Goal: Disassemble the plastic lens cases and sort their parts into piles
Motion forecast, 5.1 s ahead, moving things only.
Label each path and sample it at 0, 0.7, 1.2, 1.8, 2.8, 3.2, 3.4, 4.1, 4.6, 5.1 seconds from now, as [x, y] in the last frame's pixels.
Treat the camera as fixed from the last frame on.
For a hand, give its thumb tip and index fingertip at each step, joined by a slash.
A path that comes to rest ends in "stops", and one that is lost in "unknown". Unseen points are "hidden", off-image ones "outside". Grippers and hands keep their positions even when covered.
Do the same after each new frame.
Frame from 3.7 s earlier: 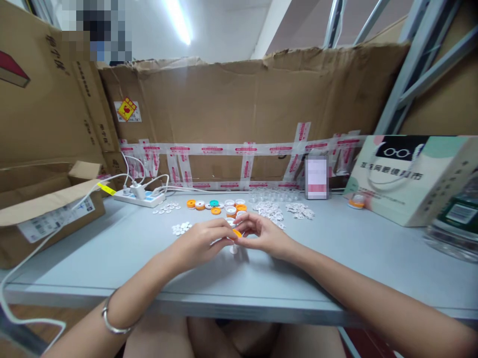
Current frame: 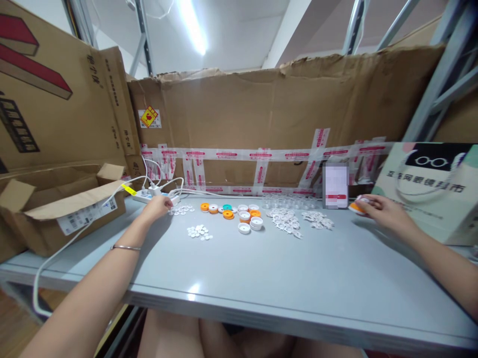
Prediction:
orange lens case cap: [357, 209] [271, 234] [248, 259] [247, 262] [245, 259] [246, 260] [246, 260] [244, 259] stops
clear plastic lens cup: [362, 202] [274, 224] [252, 245] [249, 249] [249, 247] [250, 248] [250, 246] [263, 186] [254, 193] hidden
white lens holder basket: [361, 203] [272, 227] [249, 248] [248, 252] [247, 250] [247, 251] [247, 251] [245, 251] stops
left hand: [172, 207]/[172, 207] [204, 205]/[203, 207] [248, 263]/[243, 263] [245, 271]/[249, 269] [249, 264]/[237, 237] [247, 265]/[239, 237] [249, 262]/[238, 237] [246, 265]/[238, 239] [244, 265]/[238, 239] [245, 262]/[242, 241]
right hand: [355, 202]/[357, 201] [266, 234]/[269, 223] [239, 259]/[249, 247] [246, 270]/[237, 244] [245, 259]/[240, 231] [245, 262]/[237, 237] [245, 257]/[239, 234] [262, 182]/[262, 178] [254, 199]/[253, 194] [246, 258]/[238, 251]

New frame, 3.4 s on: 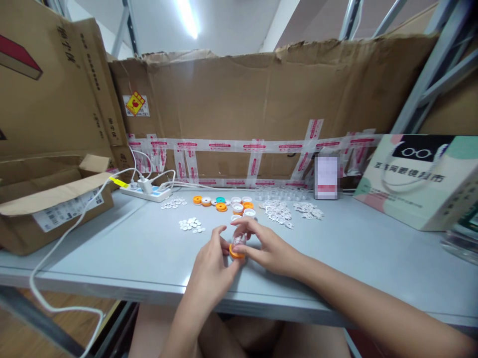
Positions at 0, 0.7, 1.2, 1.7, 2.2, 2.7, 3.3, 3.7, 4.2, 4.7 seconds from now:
clear plastic lens cup: [240, 238] [257, 177] [250, 185] hidden hidden hidden hidden hidden hidden hidden
white lens holder basket: [239, 243] [237, 243] [237, 243] [235, 240] [234, 241] [236, 219] [240, 228] [238, 231] [244, 238] [245, 238]
left hand: [241, 253]/[230, 229] [237, 257]/[230, 231] [236, 257]/[230, 231] [236, 253]/[234, 233] [237, 252]/[231, 236] [234, 252]/[229, 236] [237, 240]/[237, 224] [236, 239]/[241, 227] [238, 243]/[249, 233] [242, 242]/[250, 236]
right hand: [236, 248]/[230, 226] [254, 174]/[255, 170] [247, 191]/[246, 186] [237, 249]/[230, 243] [238, 244]/[230, 246] [238, 228]/[231, 225] [241, 233]/[244, 223] [241, 233]/[240, 234] [241, 234]/[234, 238] [242, 237]/[235, 243]

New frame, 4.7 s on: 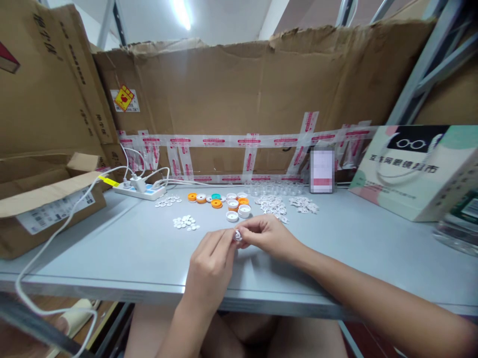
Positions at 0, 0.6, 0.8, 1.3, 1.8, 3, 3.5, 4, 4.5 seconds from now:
white lens holder basket: [238, 236] [234, 235] [232, 235] [231, 233] [225, 232] [232, 232] [232, 235] [238, 239] [237, 237]
left hand: [234, 239]/[242, 233] [232, 240]/[232, 233] [233, 240]/[234, 234] [233, 240]/[232, 234] [228, 236]/[226, 231] [232, 244]/[235, 231] [230, 244]/[236, 231] [236, 245]/[240, 233] [234, 247]/[236, 235]
right hand: [234, 235]/[228, 241] [232, 233]/[233, 237] [230, 233]/[234, 237] [231, 226]/[236, 237] [267, 195]/[266, 199] [233, 242]/[236, 234] [233, 241]/[231, 238] [235, 241]/[232, 243] [232, 234]/[234, 237]

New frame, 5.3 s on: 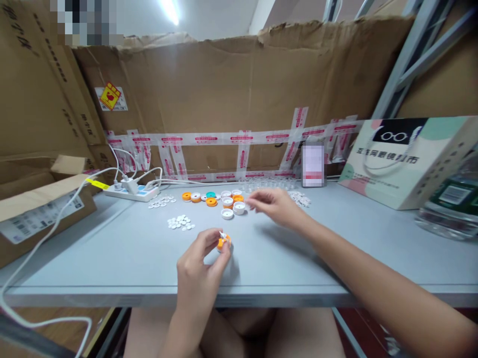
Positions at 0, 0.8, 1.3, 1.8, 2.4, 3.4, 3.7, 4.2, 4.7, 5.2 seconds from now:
orange lens case cap: [224, 244] [224, 244] [224, 244] [224, 244] [221, 240] [230, 213] [213, 192] [208, 188] [234, 202] [226, 211]
left hand: [226, 245]/[223, 237] [227, 244]/[233, 232] [223, 242]/[226, 232] [219, 240]/[223, 231] [222, 246]/[217, 239] [223, 252]/[221, 248] stops
right hand: [247, 203]/[247, 208] [227, 241]/[226, 242] [290, 188]/[286, 186] [296, 188]/[304, 189] [243, 210]/[254, 218] [229, 221]/[228, 211] [212, 200]/[213, 190] [207, 193]/[205, 188] [230, 204]/[232, 199] [226, 212]/[225, 201]

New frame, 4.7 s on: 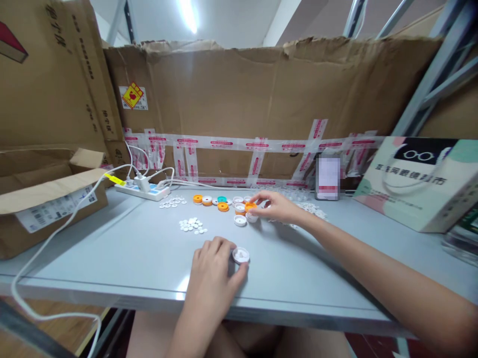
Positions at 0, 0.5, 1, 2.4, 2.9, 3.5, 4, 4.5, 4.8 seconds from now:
orange lens case cap: [251, 208] [242, 216] stops
right hand: [248, 210]/[248, 205] [243, 218]/[241, 207] [244, 263]/[241, 253] [246, 264]/[241, 255] [247, 264]/[242, 257] [249, 264]/[246, 257] [252, 262]/[247, 256] [247, 265]/[241, 253] [246, 264]/[241, 254]

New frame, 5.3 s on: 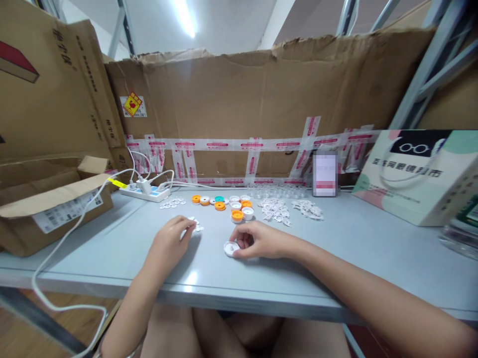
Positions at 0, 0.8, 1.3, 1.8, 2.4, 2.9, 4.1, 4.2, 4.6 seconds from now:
white round lens case lid: [232, 249] [236, 248] [237, 247] [235, 247] [232, 249] [232, 249] [233, 235] [234, 233] [237, 231]
left hand: [193, 227]/[198, 229] [229, 244]/[224, 250] [233, 243]/[227, 249] [230, 245]/[228, 248] [164, 213]/[165, 217] [171, 210]/[171, 214] [209, 230]/[215, 224] [226, 248]/[235, 240] [228, 233]/[233, 238]
right hand: [234, 257]/[231, 249] [237, 256]/[235, 252] [239, 255]/[236, 251] [237, 255]/[235, 252] [233, 257]/[231, 250] [234, 258]/[231, 249] [235, 244]/[231, 233] [235, 244]/[232, 233] [235, 239]/[233, 227]

